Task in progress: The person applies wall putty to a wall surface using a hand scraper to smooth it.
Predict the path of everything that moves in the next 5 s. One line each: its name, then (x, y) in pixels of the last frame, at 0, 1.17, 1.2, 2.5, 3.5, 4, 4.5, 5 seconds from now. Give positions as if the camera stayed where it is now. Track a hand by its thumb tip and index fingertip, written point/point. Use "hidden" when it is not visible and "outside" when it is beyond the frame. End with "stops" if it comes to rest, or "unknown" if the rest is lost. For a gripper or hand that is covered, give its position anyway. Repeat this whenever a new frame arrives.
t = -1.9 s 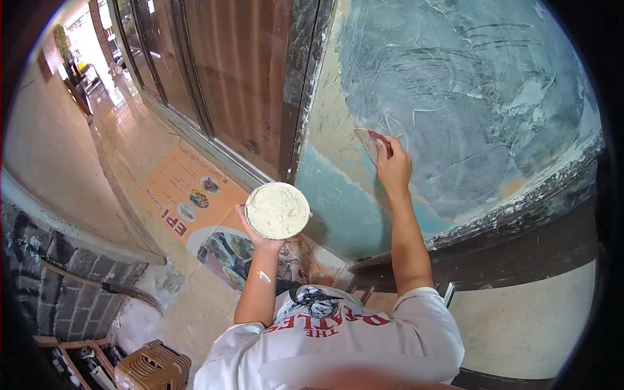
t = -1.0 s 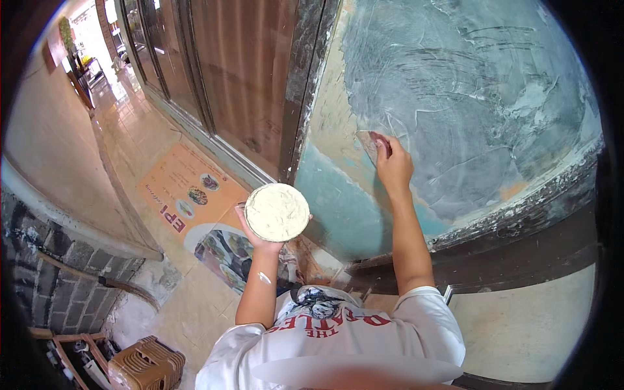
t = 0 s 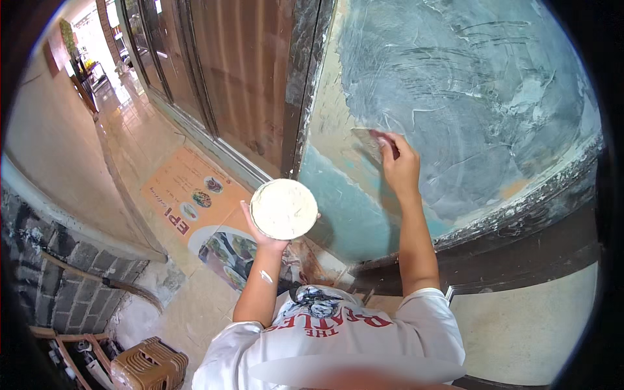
round tub of white putty: (284, 209) (298, 179) (299, 179) (281, 177) (273, 174) stops
red putty scraper: (371, 141) (359, 178) (359, 178) (365, 163) (358, 165) (359, 162) (357, 163) (354, 164)
left hand: (241, 203)/(272, 183) (248, 165)/(293, 147) (248, 165)/(293, 147) (236, 170)/(273, 151) (230, 166)/(264, 149) stops
right hand: (387, 143)/(384, 135) (375, 202)/(366, 194) (376, 202)/(366, 194) (374, 164)/(376, 158) (367, 166)/(368, 160) (368, 164)/(369, 159) (366, 166)/(367, 161) (362, 166)/(364, 161)

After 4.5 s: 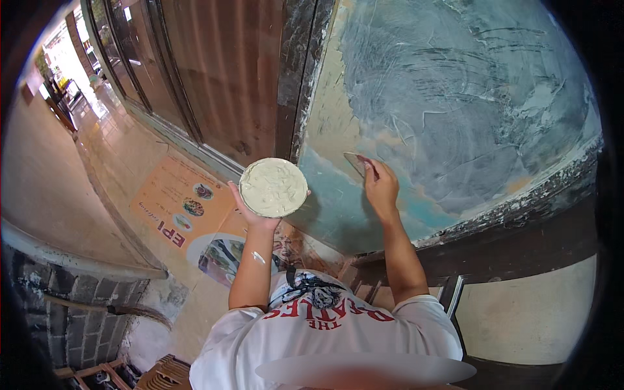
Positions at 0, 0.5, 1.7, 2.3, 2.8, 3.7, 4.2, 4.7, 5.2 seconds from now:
round tub of white putty: (273, 188) (275, 187) (277, 193) (282, 194) (284, 192) (290, 193) stops
red putty scraper: (360, 163) (356, 164) (357, 168) (342, 182) (343, 183) (344, 190) (363, 180) (365, 171) (364, 168)
left hand: (228, 184)/(260, 162) (231, 183)/(263, 163) (233, 187)/(266, 166) (237, 187)/(271, 167) (238, 183)/(273, 165) (247, 182)/(285, 167) (255, 183)/(290, 169) stops
right hand: (370, 166)/(370, 160) (365, 166)/(366, 160) (366, 170)/(367, 164) (365, 191)/(355, 184) (364, 204)/(347, 198) (367, 209)/(355, 207) (381, 191)/(376, 185) (374, 174)/(375, 168) (371, 170)/(372, 165)

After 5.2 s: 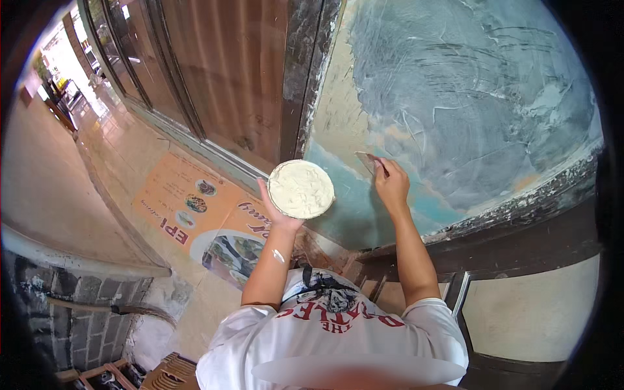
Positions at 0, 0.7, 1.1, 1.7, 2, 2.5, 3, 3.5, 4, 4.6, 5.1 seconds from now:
round tub of white putty: (300, 189) (296, 190) (293, 190) (297, 183) (313, 166) (324, 160) (327, 164) (331, 172) (336, 173) (324, 187) (271, 195)
red putty scraper: (371, 163) (369, 162) (370, 162) (383, 160) (395, 160) (405, 171) (406, 177) (413, 180) (416, 180) (412, 171) (371, 169)
left hand: (257, 180)/(291, 165) (253, 181)/(288, 166) (249, 183)/(283, 165) (248, 170)/(288, 152) (257, 146)/(307, 133) (268, 133)/(321, 122) (272, 136)/(324, 127) (274, 145)/(328, 133) (275, 147)/(333, 133) (267, 173)/(314, 151) (218, 193)/(255, 165)
right hand: (378, 165)/(379, 160) (378, 166)/(379, 161) (379, 167)/(380, 161) (401, 173)/(397, 166) (411, 193)/(406, 183) (413, 204)/(410, 193) (420, 209)/(414, 198) (429, 210)/(423, 200) (437, 209)/(429, 200) (432, 178)/(431, 172) (383, 169)/(382, 164)

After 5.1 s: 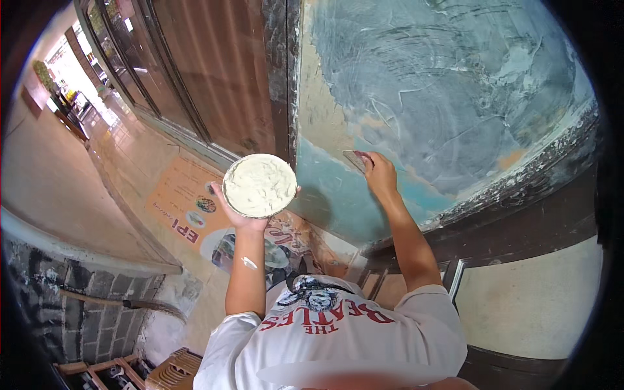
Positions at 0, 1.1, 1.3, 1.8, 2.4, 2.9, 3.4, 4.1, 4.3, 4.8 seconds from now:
round tub of white putty: (259, 186) (235, 175) (233, 176) (266, 169) (295, 159) (305, 164) (276, 191) (274, 187) stops
red putty scraper: (357, 160) (356, 157) (355, 159) (352, 149) (376, 147) (374, 153) (368, 151) (355, 150) (356, 145) (354, 150)
left hand: (212, 185)/(244, 160) (191, 169)/(222, 150) (190, 169)/(222, 151) (218, 154)/(259, 137) (239, 142)/(289, 123) (252, 147)/(299, 130) (229, 183)/(262, 160) (227, 184)/(259, 161) stops
right hand: (367, 159)/(367, 155) (365, 157)/(366, 154) (366, 158)/(367, 155) (379, 159)/(373, 151) (396, 181)/(389, 170) (400, 176)/(391, 166) (380, 152)/(381, 148) (363, 151)/(363, 148) stops

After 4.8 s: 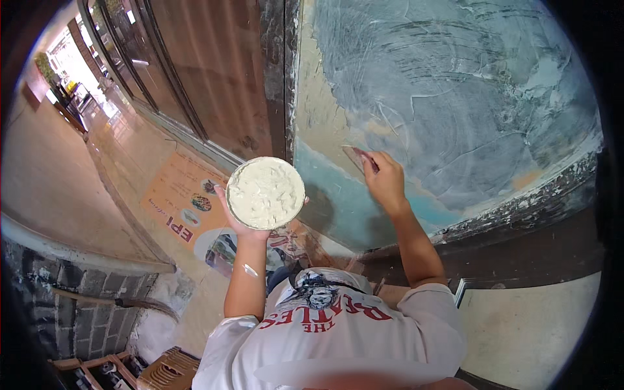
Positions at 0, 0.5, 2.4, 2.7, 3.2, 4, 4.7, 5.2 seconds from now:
round tub of white putty: (265, 193) (268, 195) (267, 171) (264, 171) (260, 172) (257, 174) (265, 177) (259, 177)
red putty scraper: (357, 158) (355, 159) (359, 151) (330, 158) (322, 162) (307, 180) (368, 163) (368, 172)
left hand: (215, 190)/(247, 165) (218, 190)/(252, 165) (214, 166)/(253, 142) (210, 167)/(248, 141) (206, 166)/(242, 141) (210, 165)/(246, 145) (218, 169)/(253, 148) (212, 172)/(247, 148)
right hand: (365, 158)/(367, 155) (364, 158)/(365, 155) (368, 156)/(367, 151) (357, 174)/(347, 168) (347, 186)/(333, 179) (328, 200)/(312, 196) (380, 171)/(380, 167) (380, 174)/(380, 169)

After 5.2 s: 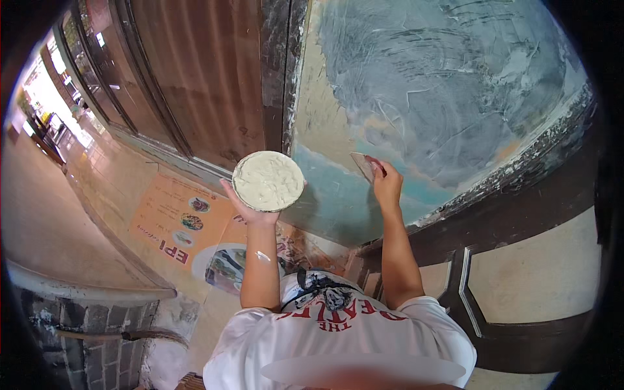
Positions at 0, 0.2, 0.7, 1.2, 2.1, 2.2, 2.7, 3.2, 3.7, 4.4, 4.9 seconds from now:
round tub of white putty: (268, 181) (269, 182) (265, 187) (263, 189) (278, 190) (282, 191) (286, 191) (290, 190) (282, 189) (274, 185) (274, 186)
red putty scraper: (366, 166) (364, 167) (364, 163) (367, 161) (345, 168) (344, 172) (352, 170) (347, 175) (375, 151) (364, 157) (364, 157)
left hand: (221, 182)/(253, 155) (222, 182)/(253, 156) (218, 188)/(249, 161) (217, 188)/(246, 163) (227, 186)/(267, 160) (230, 186)/(268, 161) (231, 186)/(270, 159) (233, 185)/(275, 158) (226, 187)/(265, 157) stops
right hand: (376, 166)/(376, 162) (376, 166)/(375, 161) (373, 162)/(372, 158) (377, 162)/(377, 158) (368, 177)/(362, 171) (370, 182)/(362, 177) (376, 191)/(366, 188) (373, 193)/(361, 188) (388, 159)/(387, 156) (374, 158)/(377, 157) (374, 157)/(377, 158)

